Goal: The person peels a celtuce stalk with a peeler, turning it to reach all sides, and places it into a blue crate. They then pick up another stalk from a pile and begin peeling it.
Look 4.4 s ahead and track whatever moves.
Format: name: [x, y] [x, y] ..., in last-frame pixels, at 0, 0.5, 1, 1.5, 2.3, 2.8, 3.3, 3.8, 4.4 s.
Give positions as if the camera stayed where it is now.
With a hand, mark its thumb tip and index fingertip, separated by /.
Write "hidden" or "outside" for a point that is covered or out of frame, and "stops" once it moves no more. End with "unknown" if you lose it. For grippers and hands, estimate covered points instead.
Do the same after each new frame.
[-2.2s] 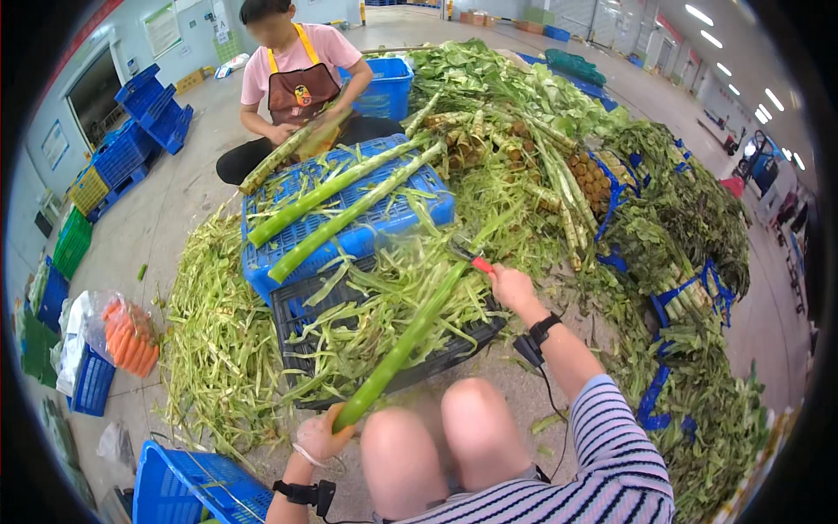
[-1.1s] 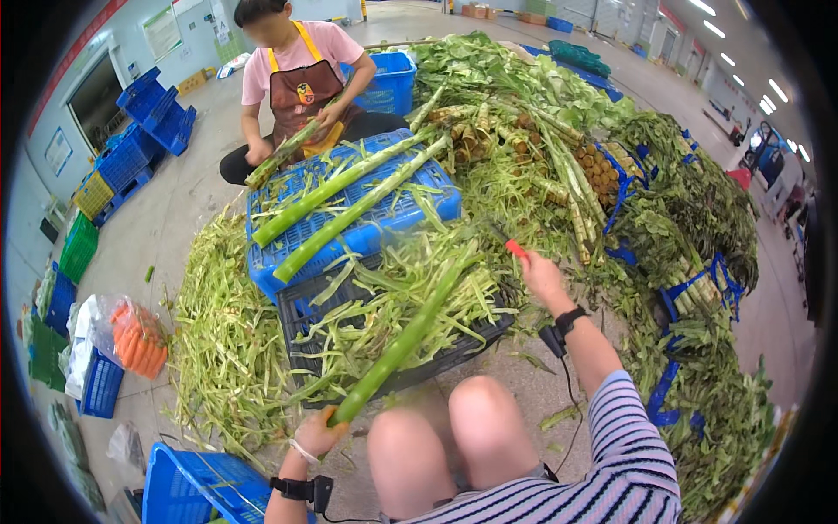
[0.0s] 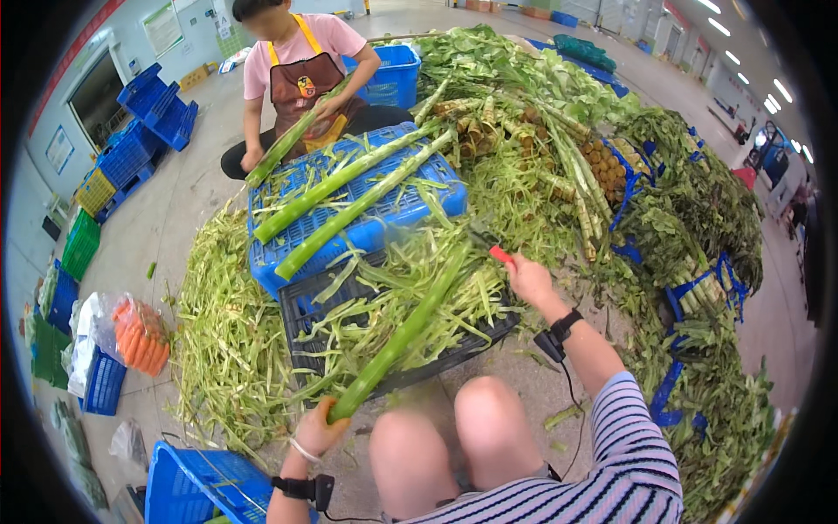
red-handled peeler: [492, 249] [497, 243] [457, 275] [516, 255] [507, 275] [490, 295] [486, 307] [470, 299] [439, 296]
green celtuce stalk: [405, 334] [399, 347] [407, 329] [386, 323] outside hidden hidden hidden hidden
green celtuce stalk: [367, 202] [367, 202] [367, 202] [367, 202] [367, 202] [367, 202] [382, 204] [400, 332] [404, 324]
left hand: [344, 420]/[335, 405] [349, 416]/[355, 416] [358, 416]/[341, 397] [335, 430]/[322, 413] outside [240, 348]/[213, 328] [321, 288]/[306, 274] [345, 430]/[327, 415] [358, 423]/[336, 418]
right hand: [509, 263]/[515, 266] [511, 256]/[519, 260] [489, 270]/[492, 266] [527, 271]/[529, 273] [515, 289]/[517, 287] [508, 309]/[511, 305] [505, 324]/[507, 315] [494, 316]/[490, 304] [468, 313]/[463, 299]

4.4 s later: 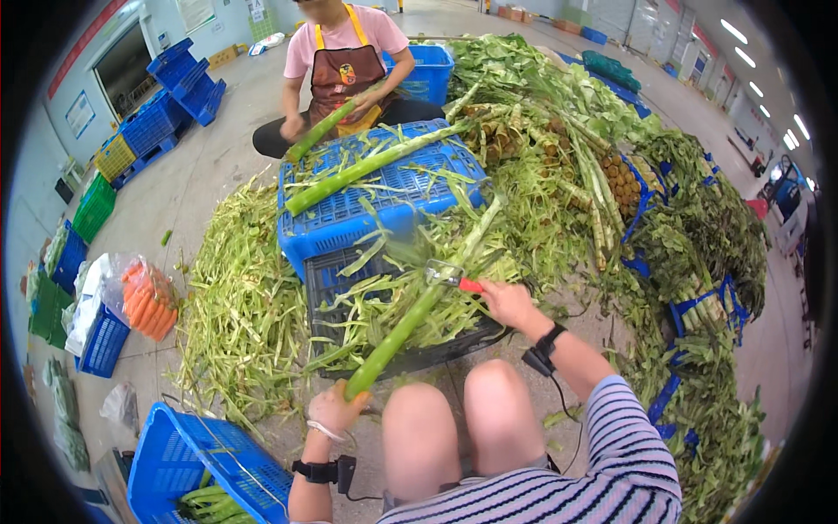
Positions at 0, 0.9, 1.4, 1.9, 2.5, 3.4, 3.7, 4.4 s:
red-handled peeler: [460, 282] [433, 328] [483, 255] [437, 329] [480, 270] [457, 292] [490, 264] [461, 297]
green celtuce stalk: [424, 304] [432, 305] [433, 309] [440, 298] [444, 297] [442, 298] [447, 297] [444, 304]
left hand: [369, 398]/[346, 392] [372, 400]/[353, 393] [372, 402]/[352, 389] [379, 387]/[361, 377] [387, 380]/[369, 373] [392, 381]/[374, 372] [393, 381]/[375, 369] [383, 391]/[370, 364]
right hand: [485, 300]/[482, 287] [471, 309]/[460, 304] [500, 275]/[494, 271] [467, 324]/[460, 315] [500, 290]/[499, 284] [486, 308]/[479, 297] [510, 276]/[513, 269] [492, 299]/[489, 294]

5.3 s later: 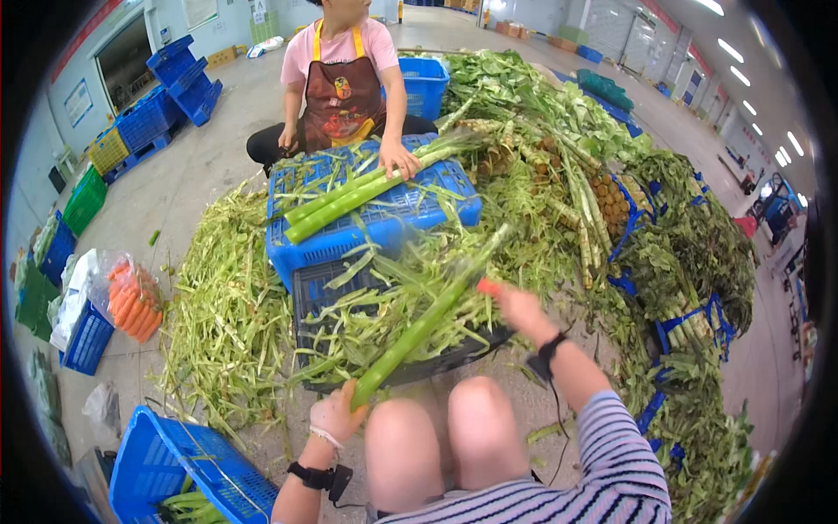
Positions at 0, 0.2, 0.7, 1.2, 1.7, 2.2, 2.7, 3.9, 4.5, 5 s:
red-handled peeler: [479, 283] [504, 255] [438, 325] [432, 337] [450, 315] [519, 259] [485, 285] [514, 267] [447, 314] [455, 316]
left hand: [366, 408]/[352, 383] [367, 407]/[351, 385] [372, 399]/[359, 378] [370, 403]/[358, 376] [373, 403]/[362, 374] [375, 406]/[363, 376] [373, 402]/[359, 386] [376, 395]/[359, 382] [379, 399]/[364, 383] [372, 396]/[374, 367]
right hand: [495, 303]/[494, 295] [516, 275]/[521, 272] [458, 336]/[463, 329] [466, 329]/[471, 319] [480, 319]/[481, 315] [524, 280]/[530, 282] [493, 305]/[501, 306] [513, 285]/[518, 286] [479, 318]/[481, 317] [482, 325]/[486, 321]

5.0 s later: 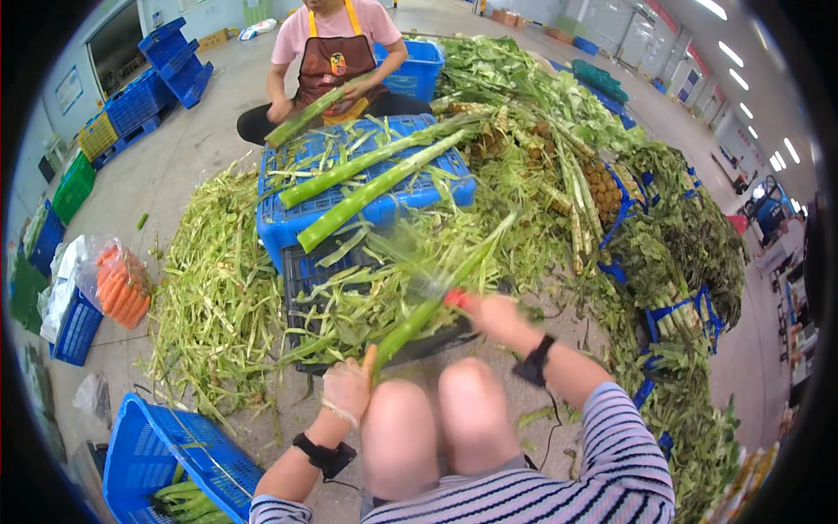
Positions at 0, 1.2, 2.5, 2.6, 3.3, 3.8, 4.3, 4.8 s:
red-handled peeler: [448, 296] [489, 260] [430, 299] [429, 299] [425, 294] [431, 300] [442, 272] [439, 274]
green celtuce stalk: [436, 299] [434, 299] [391, 315] [392, 314] [398, 319] [395, 321] [401, 308] [399, 310]
left hand: [364, 378]/[366, 348] [368, 379]/[372, 343] [313, 416]/[310, 389] [314, 416]/[309, 390] [318, 414]/[309, 387] [315, 414]/[310, 384] [324, 412]/[309, 384] [325, 412]/[309, 383]
right hand: [474, 306]/[479, 302] [505, 279]/[508, 280] [457, 307]/[466, 303] [451, 311]/[459, 307] [457, 296]/[460, 295] [461, 312]/[463, 310] [455, 290]/[462, 292] [455, 294]/[460, 296]

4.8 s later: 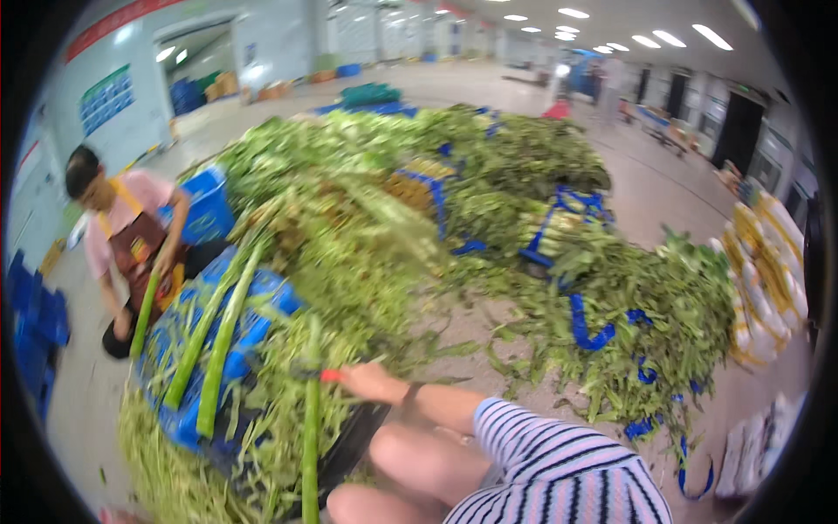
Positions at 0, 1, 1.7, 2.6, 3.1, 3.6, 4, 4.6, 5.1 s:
red-handled peeler: [321, 375] [347, 305] [345, 333] [363, 306] [343, 336] [329, 363] [329, 343] [345, 306] [345, 300]
green celtuce stalk: [312, 426] [323, 425] [325, 423] [329, 424] [321, 433] [324, 448] [319, 450] [318, 430] [316, 427]
left hand: outside/[299, 523] outside outside outside/[315, 522] outside/[317, 523] outside outside [336, 523]/[331, 523] [333, 521]/[315, 517]
right hand: [344, 381]/[350, 378] [361, 314]/[371, 313] [368, 338]/[369, 334] [375, 311]/[383, 310] [365, 335]/[369, 330] [351, 362]/[355, 355] [349, 343]/[358, 338] [363, 312]/[372, 311] [360, 304]/[370, 304]

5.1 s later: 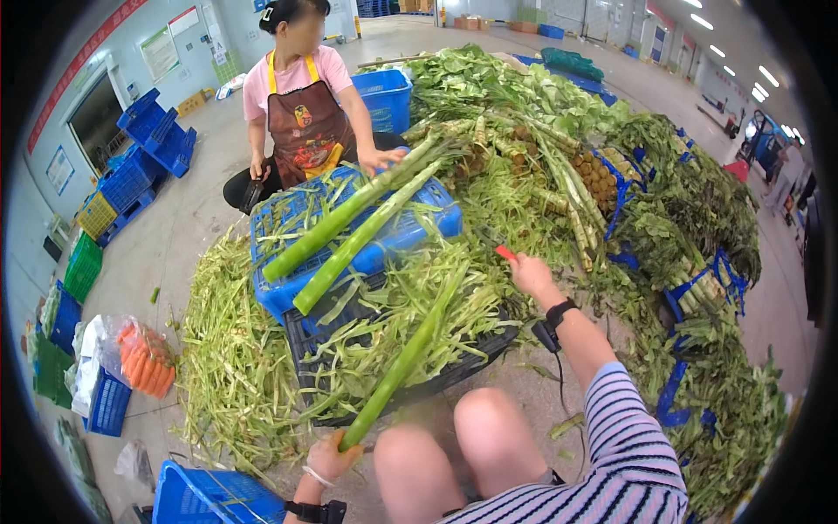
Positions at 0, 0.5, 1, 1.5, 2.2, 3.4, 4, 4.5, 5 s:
red-handled peeler: [499, 249] [483, 282] [492, 260] [483, 273] [490, 272] [513, 270] [511, 283] [509, 291] [484, 315]
green celtuce stalk: [409, 355] [413, 366] [418, 354] [409, 364] [357, 361] outside hidden hidden hidden
left hand: [366, 449]/[349, 436] [366, 446]/[371, 438] [367, 445]/[352, 433] [361, 445]/[361, 447] [329, 462]/[328, 452] [234, 500]/[229, 500] [253, 474]/[240, 475] [268, 456]/[261, 454] [273, 402]/[257, 388]
right hand: [512, 260]/[519, 265] [506, 298]/[508, 297] [507, 276]/[516, 277] [504, 289]/[509, 287] [506, 286]/[512, 289] [526, 277]/[529, 275] [518, 293]/[519, 285] [517, 299]/[521, 294] [500, 329]/[506, 326]

